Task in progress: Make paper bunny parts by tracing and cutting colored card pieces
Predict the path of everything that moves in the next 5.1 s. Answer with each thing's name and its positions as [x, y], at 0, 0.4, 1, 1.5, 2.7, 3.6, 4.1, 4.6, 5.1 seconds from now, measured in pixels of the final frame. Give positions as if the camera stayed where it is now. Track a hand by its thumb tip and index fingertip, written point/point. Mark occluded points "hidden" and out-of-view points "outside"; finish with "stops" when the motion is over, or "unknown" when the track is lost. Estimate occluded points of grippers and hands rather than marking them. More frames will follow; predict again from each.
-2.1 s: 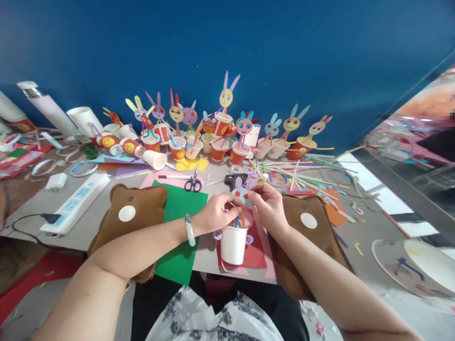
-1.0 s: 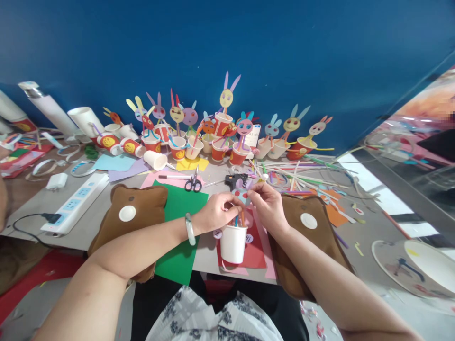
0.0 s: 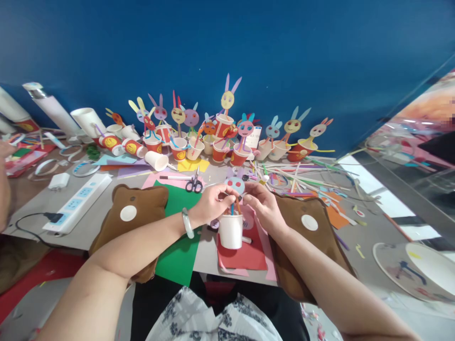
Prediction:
white paper cup with blue bunny puppet: [232, 217] [229, 209] [231, 204] [229, 209] stops
left hand: [236, 197]/[239, 198] [232, 191]/[234, 189] [233, 188]/[226, 194] [221, 173]/[220, 173] stops
right hand: [243, 194]/[242, 185] [228, 218]/[228, 189] [229, 210]/[229, 188] [227, 214]/[225, 199] [227, 215]/[225, 201] stops

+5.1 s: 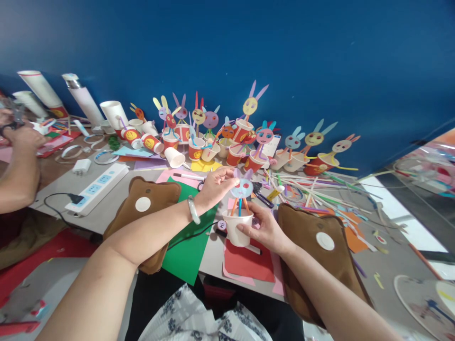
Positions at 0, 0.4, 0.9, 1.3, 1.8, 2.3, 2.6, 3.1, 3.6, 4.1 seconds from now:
white paper cup with blue bunny puppet: [240, 216] [239, 216] [239, 216] [239, 216] [254, 199] [252, 198] [249, 194] [257, 195] [356, 176] hidden
left hand: [241, 178]/[237, 180] [240, 178]/[236, 181] [241, 179]/[238, 181] [241, 177]/[240, 176] [249, 189]/[245, 181] [252, 206]/[248, 187] [250, 200]/[246, 183] [239, 177]/[244, 177] [250, 206]/[249, 195] [247, 214]/[252, 204]
right hand: [237, 222]/[235, 206] [237, 222]/[235, 205] [237, 222]/[235, 207] [237, 222]/[236, 205] [248, 206]/[256, 189] [244, 208]/[258, 187] [250, 204]/[256, 194] [257, 204]/[267, 208] [349, 183]/[364, 190] unknown

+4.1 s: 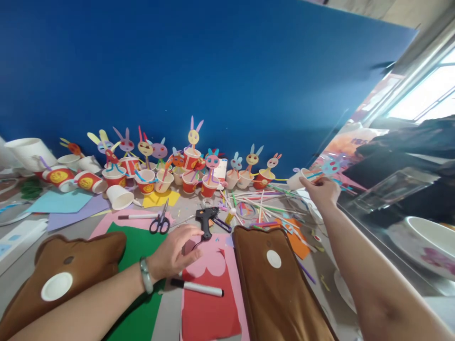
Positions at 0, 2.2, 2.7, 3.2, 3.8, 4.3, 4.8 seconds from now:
white paper cup with blue bunny puppet: hidden [199, 227] [197, 222] [197, 220] [252, 187] [312, 173] [289, 181]
left hand: [200, 251]/[205, 236] [198, 244]/[200, 221] [200, 239]/[200, 217] [199, 239]/[196, 216] [200, 241]/[197, 218] [198, 239]/[198, 225] [197, 239]/[199, 227]

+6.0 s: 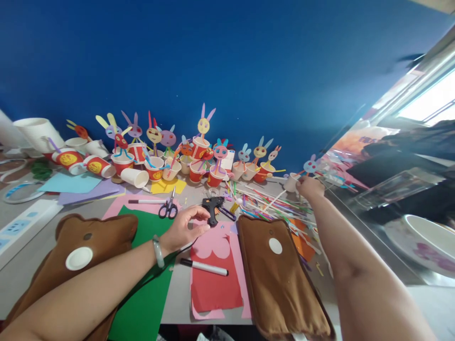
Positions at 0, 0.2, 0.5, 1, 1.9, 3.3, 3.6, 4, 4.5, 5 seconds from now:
white paper cup with blue bunny puppet: [296, 179] [292, 178] [286, 175] [284, 174] [285, 173] [288, 174] [301, 170] [250, 182] [205, 204] [201, 196]
left hand: [207, 226]/[208, 218] [208, 227]/[209, 220] [208, 227]/[209, 219] [209, 227]/[209, 219] [208, 227]/[209, 220] [208, 227]/[209, 221] [208, 224]/[209, 218] [212, 222]/[213, 212] [209, 227]/[209, 199] [193, 210]/[204, 198]
right hand: [298, 183]/[298, 183] [295, 185]/[294, 185] [288, 181]/[286, 180] [287, 180]/[287, 174] [285, 177]/[285, 172] [289, 177]/[286, 175] [304, 170]/[299, 171] [259, 186]/[258, 187] [209, 216]/[209, 214] [257, 202]/[260, 200]

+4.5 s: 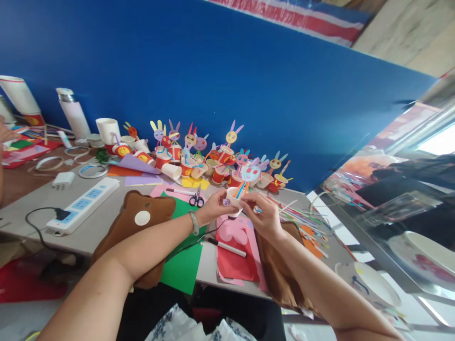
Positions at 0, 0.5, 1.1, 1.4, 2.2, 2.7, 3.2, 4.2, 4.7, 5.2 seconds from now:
white paper cup with blue bunny puppet: [238, 194] [236, 188] [219, 175] [218, 175] [218, 177] [217, 178] [223, 181] [225, 185] stops
purple thread snips: [245, 212] [245, 212] [245, 212] [245, 212] [259, 210] [272, 207] [240, 215] [231, 206] stops
left hand: [241, 211]/[237, 193] [231, 196]/[235, 191] [218, 178]/[219, 174] [218, 177]/[219, 174] [218, 179]/[220, 177] [219, 179]/[220, 177] [223, 183]/[226, 181] [227, 187]/[228, 189] stops
right hand: [243, 202]/[242, 200] [281, 195]/[282, 195] [257, 212]/[255, 213] [242, 215]/[243, 217] [243, 215]/[245, 211] [270, 218]/[262, 213] [241, 223]/[245, 233] [231, 202]/[232, 217] stops

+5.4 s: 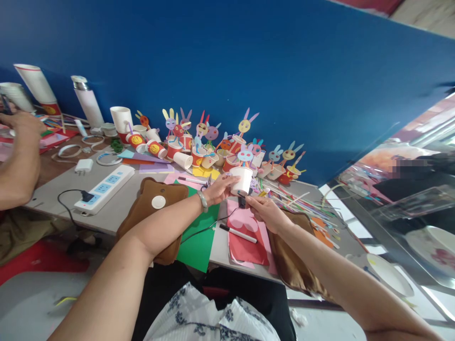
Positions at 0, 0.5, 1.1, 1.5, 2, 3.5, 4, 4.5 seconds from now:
white paper cup with blue bunny puppet: [242, 172] [243, 175] [302, 172] [316, 179] [307, 178] [313, 178] stops
purple thread snips: [245, 194] [253, 222] stops
left hand: [243, 177]/[244, 176] [246, 187]/[239, 173] [251, 212]/[248, 183] [246, 207]/[246, 190] [246, 208]/[245, 193] [242, 206]/[245, 195] stops
right hand: [246, 195]/[248, 208] [257, 204]/[259, 195] [299, 184]/[298, 185] [314, 181]/[314, 182] [303, 181]/[304, 182] unknown

